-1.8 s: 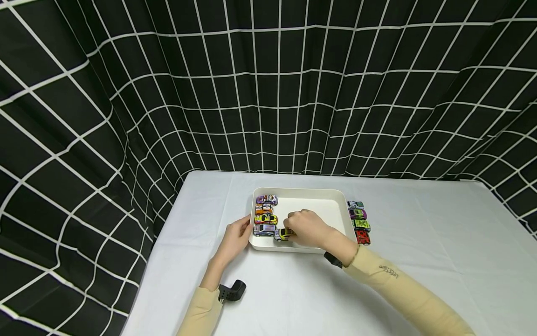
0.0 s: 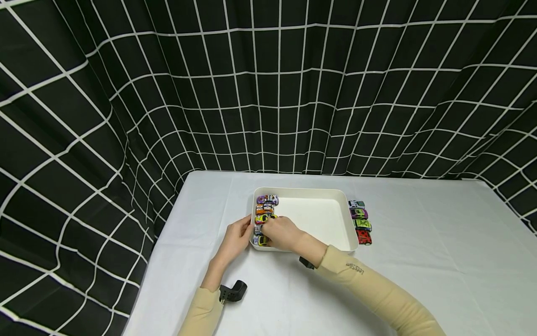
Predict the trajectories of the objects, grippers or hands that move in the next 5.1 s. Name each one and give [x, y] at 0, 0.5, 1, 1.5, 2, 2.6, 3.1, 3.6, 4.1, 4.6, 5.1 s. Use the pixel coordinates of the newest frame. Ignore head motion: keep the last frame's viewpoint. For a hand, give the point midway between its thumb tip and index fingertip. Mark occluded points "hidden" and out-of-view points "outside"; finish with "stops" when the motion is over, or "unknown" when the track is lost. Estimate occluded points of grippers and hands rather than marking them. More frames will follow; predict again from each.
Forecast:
red toy car: [363, 238] [363, 238] [363, 238] [363, 238] [363, 237] [363, 236] [365, 234] [371, 222] [355, 206] [328, 201] [314, 200]
right hand: [274, 241] [284, 235] [331, 229] [363, 230] [367, 236] [367, 237] [370, 235] [378, 223] [362, 208] [335, 203] [320, 202]

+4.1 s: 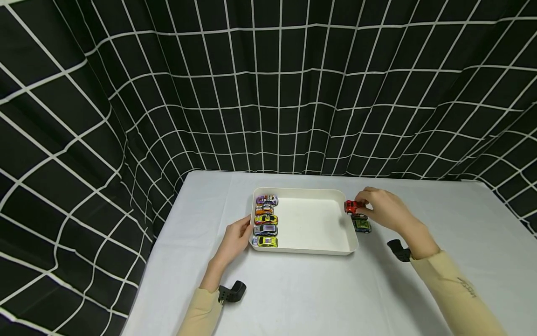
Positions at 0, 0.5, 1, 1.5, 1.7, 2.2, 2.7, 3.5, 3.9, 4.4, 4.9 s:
red toy car: [355, 206] [328, 201] [314, 201] [301, 201] [298, 201] [294, 201] stops
right hand: [362, 209] [335, 204] [320, 203] [307, 202] [304, 202] [299, 200] [299, 200] [312, 197] [337, 200] [361, 217] [365, 224]

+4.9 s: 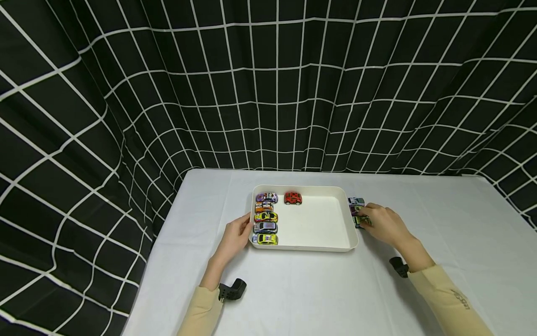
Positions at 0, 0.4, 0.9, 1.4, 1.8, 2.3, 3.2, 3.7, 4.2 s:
lime green and blue toy car: [362, 221] [362, 221] [363, 220] [364, 211] [353, 203] [329, 203] [300, 208] [296, 208] [295, 208]
right hand: [365, 220] [365, 222] [367, 221] [372, 212] [361, 205] [336, 203] [307, 208] [302, 209] [301, 209]

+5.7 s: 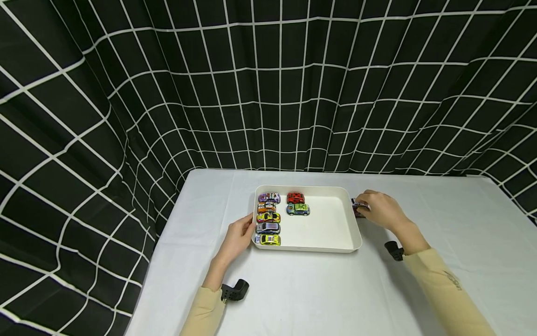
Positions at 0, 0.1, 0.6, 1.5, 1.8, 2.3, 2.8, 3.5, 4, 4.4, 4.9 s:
purple and green toy car: [361, 212] [361, 212] [362, 211] [363, 211] [363, 209] [363, 201] [337, 206] [305, 217] [300, 220] stops
right hand: [363, 207] [365, 209] [367, 212] [368, 212] [372, 210] [375, 202] [348, 206] [316, 218] [310, 221] stops

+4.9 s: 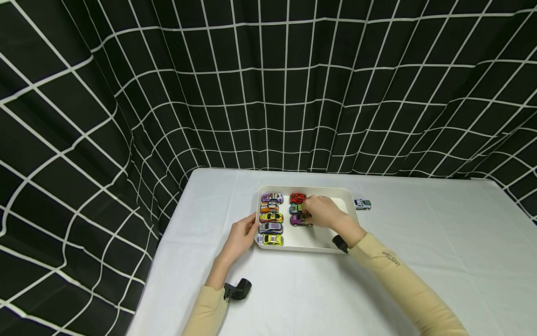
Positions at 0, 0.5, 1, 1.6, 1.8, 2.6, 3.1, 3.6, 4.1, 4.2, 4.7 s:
white and teal toy car: [362, 203] [362, 203] [362, 203] [362, 203] [362, 203] [363, 203] [363, 203] [364, 202] [368, 200] [368, 200] [351, 203]
right hand: [312, 220] [312, 221] [325, 209] [359, 201] [366, 202] [368, 203] [367, 204] [371, 204] [379, 202] [379, 202] [362, 205]

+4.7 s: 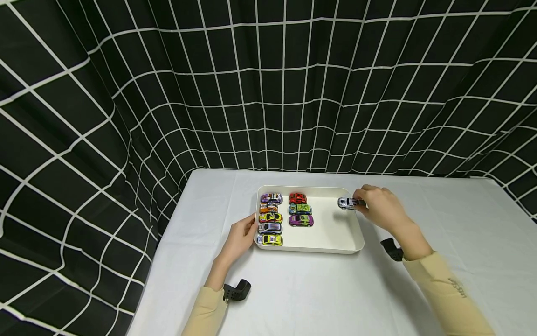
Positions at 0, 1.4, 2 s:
white and teal toy car: [350, 203] [302, 231] hidden
right hand: [360, 205] [315, 232] unknown

